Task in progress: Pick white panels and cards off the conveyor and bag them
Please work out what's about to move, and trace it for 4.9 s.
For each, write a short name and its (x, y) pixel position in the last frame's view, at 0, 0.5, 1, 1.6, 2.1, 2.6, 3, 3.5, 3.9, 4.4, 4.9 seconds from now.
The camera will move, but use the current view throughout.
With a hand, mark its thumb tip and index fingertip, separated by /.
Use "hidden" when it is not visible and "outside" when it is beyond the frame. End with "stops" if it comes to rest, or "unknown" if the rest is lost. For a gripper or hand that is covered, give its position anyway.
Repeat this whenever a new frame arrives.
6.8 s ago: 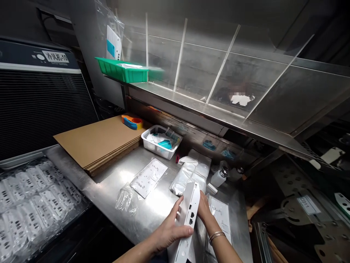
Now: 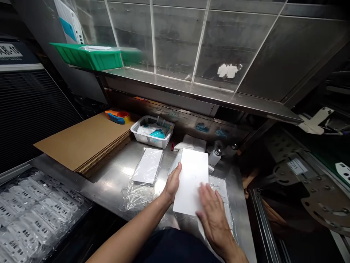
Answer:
white plastic panel with port holes: (191, 182) (201, 185) (207, 183) (198, 187) (196, 188) (194, 181) (179, 165) (176, 165) (171, 161) (166, 165) (107, 207)
left hand: (181, 164)/(189, 165) (208, 195)/(202, 170) (203, 191)/(202, 176) (181, 178)/(184, 177) (181, 177)/(184, 173) (197, 211)/(190, 166) (178, 160)/(180, 156) (161, 153)/(177, 154) (159, 155)/(174, 147) (152, 158)/(168, 148) (83, 210)/(108, 188)

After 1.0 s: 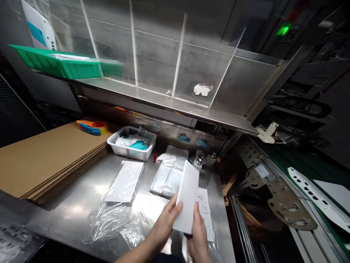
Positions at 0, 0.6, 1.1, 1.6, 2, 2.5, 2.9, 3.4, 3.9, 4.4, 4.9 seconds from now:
white plastic panel with port holes: (186, 197) (178, 203) (175, 204) (173, 197) (158, 181) (155, 181) (148, 178) (143, 182) (63, 244) (78, 259) (146, 229)
clear plastic bag: hidden hidden hidden hidden hidden hidden hidden hidden (136, 233) (149, 238) (148, 229)
left hand: (181, 207)/(182, 190) (161, 195)/(166, 192) (161, 194)/(165, 188) (175, 231)/(169, 181) (156, 176)/(160, 170) (140, 169)/(157, 169) (136, 171)/(153, 161) (127, 175)/(147, 163) (24, 255)/(67, 218) (56, 260)/(103, 227) (146, 240)/(143, 203)
right hand: (198, 205)/(188, 199) (176, 218)/(178, 208) (174, 221)/(176, 212) (171, 232)/(171, 231) (180, 226)/(186, 207) (164, 227)/(162, 237) (153, 210)/(148, 206) (145, 217)/(144, 215) (128, 262)/(128, 251) (152, 221)/(150, 226) (165, 191)/(168, 175)

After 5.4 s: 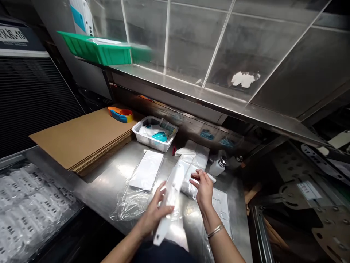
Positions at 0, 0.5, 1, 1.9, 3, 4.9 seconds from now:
white plastic panel with port holes: (171, 199) (131, 210) (167, 209) (136, 198) hidden (219, 224)
clear plastic bag: (165, 212) (164, 206) (188, 217) (165, 213) (221, 180) (218, 241)
left hand: (171, 205)/(164, 182) (125, 211)/(137, 200) (162, 203)/(179, 204) (139, 199)/(142, 187) unknown
right hand: (199, 173)/(191, 177) (166, 205)/(163, 205) (183, 217)/(186, 219) (185, 206)/(186, 196) (221, 173)/(215, 178) (227, 214)/(224, 209)

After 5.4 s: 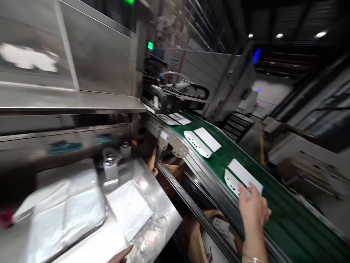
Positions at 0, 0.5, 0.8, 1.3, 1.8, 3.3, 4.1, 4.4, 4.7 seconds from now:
white plastic panel with port holes: (236, 186) (250, 172) (112, 251) outside outside outside outside (78, 237) (87, 230)
right hand: (235, 188)/(243, 186) (270, 185)/(276, 182) (127, 179)/(122, 179) (79, 200)/(76, 196) outside (74, 215)/(65, 220) unknown

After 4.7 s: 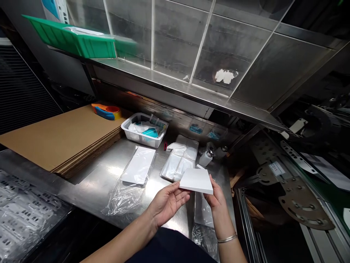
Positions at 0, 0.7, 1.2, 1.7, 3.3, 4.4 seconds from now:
white plastic panel with port holes: (196, 181) (189, 192) (186, 192) (185, 194) (183, 203) (164, 172)
left hand: (181, 183)/(184, 181) (191, 201)/(184, 174) (173, 187)/(179, 173) (164, 176)/(177, 174) (187, 208)/(177, 175) (152, 156)/(172, 164)
right hand: (209, 173)/(204, 173) (194, 179)/(195, 176) (192, 181)/(193, 177) (195, 178)/(194, 181) (187, 182)/(185, 183) (181, 187)/(186, 194)

